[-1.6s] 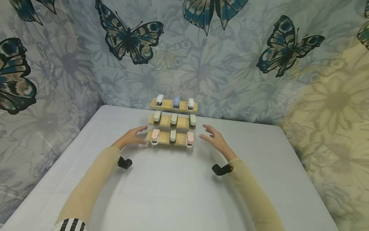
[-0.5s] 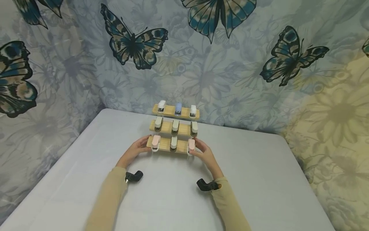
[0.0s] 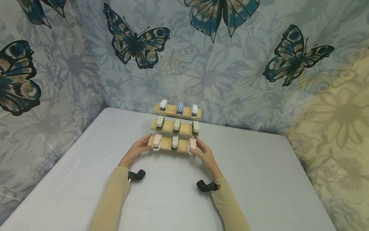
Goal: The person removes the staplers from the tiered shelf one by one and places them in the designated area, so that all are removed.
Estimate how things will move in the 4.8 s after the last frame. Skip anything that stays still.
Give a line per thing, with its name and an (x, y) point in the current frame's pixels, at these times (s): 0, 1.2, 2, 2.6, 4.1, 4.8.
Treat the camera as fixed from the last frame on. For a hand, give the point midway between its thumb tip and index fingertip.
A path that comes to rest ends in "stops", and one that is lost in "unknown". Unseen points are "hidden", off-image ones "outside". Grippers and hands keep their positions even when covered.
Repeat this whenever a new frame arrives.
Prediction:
pink mini stapler: (193, 145) (205, 152) (204, 154) (206, 155) hidden (207, 154)
right hand: (198, 143) (211, 150) (210, 153) (211, 154) (205, 148) (188, 145)

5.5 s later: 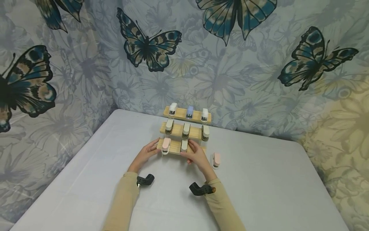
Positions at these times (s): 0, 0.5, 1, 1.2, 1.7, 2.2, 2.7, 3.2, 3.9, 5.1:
pale green mini stapler: (184, 146) (185, 146) (190, 150) (195, 152) (215, 158) (230, 160) (231, 162) (232, 163) stops
right hand: (190, 146) (191, 146) (196, 151) (201, 153) (221, 156) (236, 160) (237, 162) (238, 163) (239, 164) (240, 155)

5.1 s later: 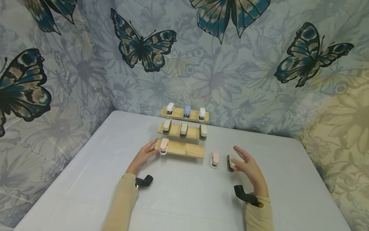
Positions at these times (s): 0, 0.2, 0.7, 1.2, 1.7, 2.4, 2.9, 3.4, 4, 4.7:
pink mini stapler: (164, 146) (164, 146) (164, 146) (164, 146) (164, 146) (164, 146) (164, 146) (169, 148) (185, 153) (215, 155)
right hand: (238, 153) (232, 153) (209, 153) (190, 154) (181, 151) (171, 143) (170, 144) (174, 148) (190, 153) (220, 154)

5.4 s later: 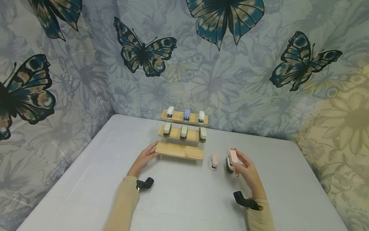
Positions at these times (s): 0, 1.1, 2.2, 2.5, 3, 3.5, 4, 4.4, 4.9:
pink mini stapler: (232, 158) (248, 164) (247, 167) stops
right hand: (239, 157) (254, 162) (254, 164) stops

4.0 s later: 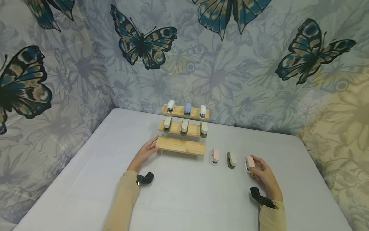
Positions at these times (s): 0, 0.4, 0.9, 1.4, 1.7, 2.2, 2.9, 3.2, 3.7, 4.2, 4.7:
right hand: (255, 162) (255, 162) (257, 162) (263, 155) (255, 151) (235, 141) (215, 128) (211, 126) (210, 124) (209, 127) (210, 131)

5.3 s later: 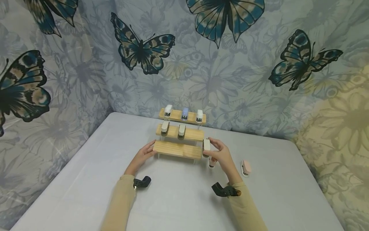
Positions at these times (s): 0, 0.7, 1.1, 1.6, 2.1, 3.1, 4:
pale green mini stapler: (206, 147) (212, 177) (212, 184) (213, 186) (213, 187) (212, 191) (212, 191)
right hand: (211, 145) (216, 175) (216, 181) (217, 185) (217, 186) (221, 175) (201, 137)

